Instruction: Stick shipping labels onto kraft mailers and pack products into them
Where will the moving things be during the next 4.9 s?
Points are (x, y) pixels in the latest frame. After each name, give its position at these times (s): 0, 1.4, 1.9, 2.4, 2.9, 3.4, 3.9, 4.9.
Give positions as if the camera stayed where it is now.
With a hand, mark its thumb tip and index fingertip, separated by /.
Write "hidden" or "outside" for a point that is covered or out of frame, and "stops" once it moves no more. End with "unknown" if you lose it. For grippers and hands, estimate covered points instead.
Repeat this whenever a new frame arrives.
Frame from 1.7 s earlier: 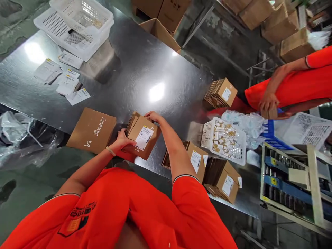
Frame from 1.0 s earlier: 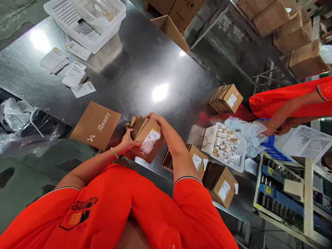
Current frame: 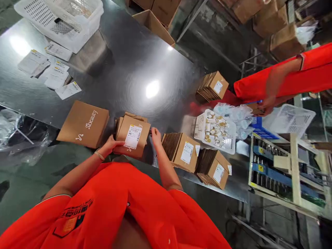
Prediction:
stack of labelled kraft mailers: (133, 136) (139, 127) stops
white shipping label slip: (69, 90) (69, 90) (70, 88) (96, 108) (132, 136) (130, 138) (128, 137) (138, 135)
left hand: (127, 143)/(121, 135) (100, 90)/(99, 91) (81, 85)/(72, 80) unknown

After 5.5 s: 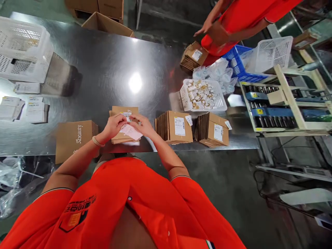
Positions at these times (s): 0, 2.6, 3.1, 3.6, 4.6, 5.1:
white shipping label slip: (130, 131) (155, 116) stops
stack of Sbeauty kraft mailers: (75, 140) (75, 140) (82, 140) (83, 137) (76, 137) (76, 137)
bunch of shipping labels: (35, 105) (35, 105) (35, 105) (35, 105) (39, 107) (48, 106)
right hand: (126, 123)/(130, 124) (158, 139)/(156, 138) unknown

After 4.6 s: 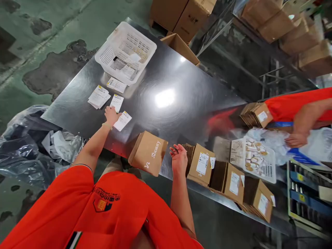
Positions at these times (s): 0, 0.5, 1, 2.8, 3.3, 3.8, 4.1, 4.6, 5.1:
bunch of shipping labels: (116, 104) (132, 112) (117, 134) (128, 176) (119, 172) (117, 167) (121, 160) (142, 168) (138, 183)
shipping label with yellow stripe: hidden hidden hidden (132, 167) (134, 138) (134, 116) stops
left hand: (121, 115)/(115, 110) (134, 111)/(133, 111) (119, 137)/(119, 132) (125, 188)/(121, 185) (116, 169)/(113, 168) (115, 164)/(113, 164) (117, 156)/(118, 151) (145, 183)/(143, 174) (145, 183)/(140, 181)
right hand: (182, 147)/(178, 146) (156, 133)/(160, 130) (139, 91)/(141, 97) (142, 159)/(144, 165) unknown

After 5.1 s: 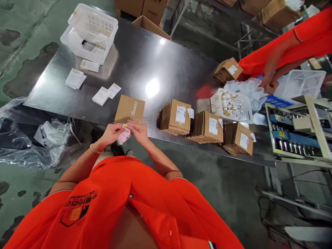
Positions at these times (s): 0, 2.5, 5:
bunch of shipping labels: (123, 135) (120, 126) (112, 131)
flat kraft mailer: (130, 111) (152, 101) (153, 100)
left hand: (127, 130)/(125, 132) (120, 125)/(113, 111) (111, 133)/(113, 122)
right hand: (124, 126)/(124, 128) (156, 103)/(158, 101) (121, 132)/(122, 127)

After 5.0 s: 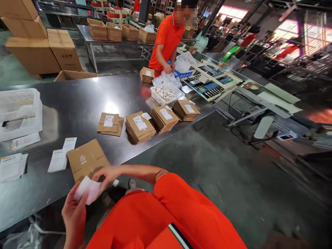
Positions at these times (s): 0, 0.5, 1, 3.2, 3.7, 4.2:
bunch of shipping labels: (88, 190) (84, 199) (85, 196) (89, 197) (98, 197) (98, 179)
left hand: (89, 194)/(84, 181) (91, 201)/(71, 193) (97, 198)/(96, 191) (86, 198)/(79, 195) (100, 195)/(95, 190) (105, 186)/(102, 183)
right hand: (99, 183)/(97, 177) (86, 199)/(88, 191) (94, 197)/(91, 196) (103, 204)/(103, 197) (96, 193)/(95, 190) (98, 166)/(98, 168)

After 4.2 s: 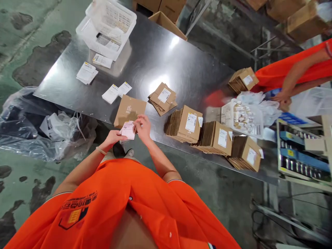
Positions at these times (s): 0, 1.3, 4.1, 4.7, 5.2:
bunch of shipping labels: (128, 131) (123, 134) (120, 137) (120, 142) (128, 138)
flat kraft mailer: (130, 111) (162, 93) hidden hidden hidden
flat kraft mailer: hidden (131, 112) (163, 92) (163, 88) (163, 88)
left hand: (129, 139)/(127, 135) (125, 139)/(124, 130) (122, 141)/(121, 133) (118, 137)/(115, 132) (131, 140)/(128, 136)
right hand: (134, 122)/(133, 123) (161, 105)/(164, 101) (165, 102)/(167, 100) (120, 139)/(121, 136) (133, 128)/(132, 130)

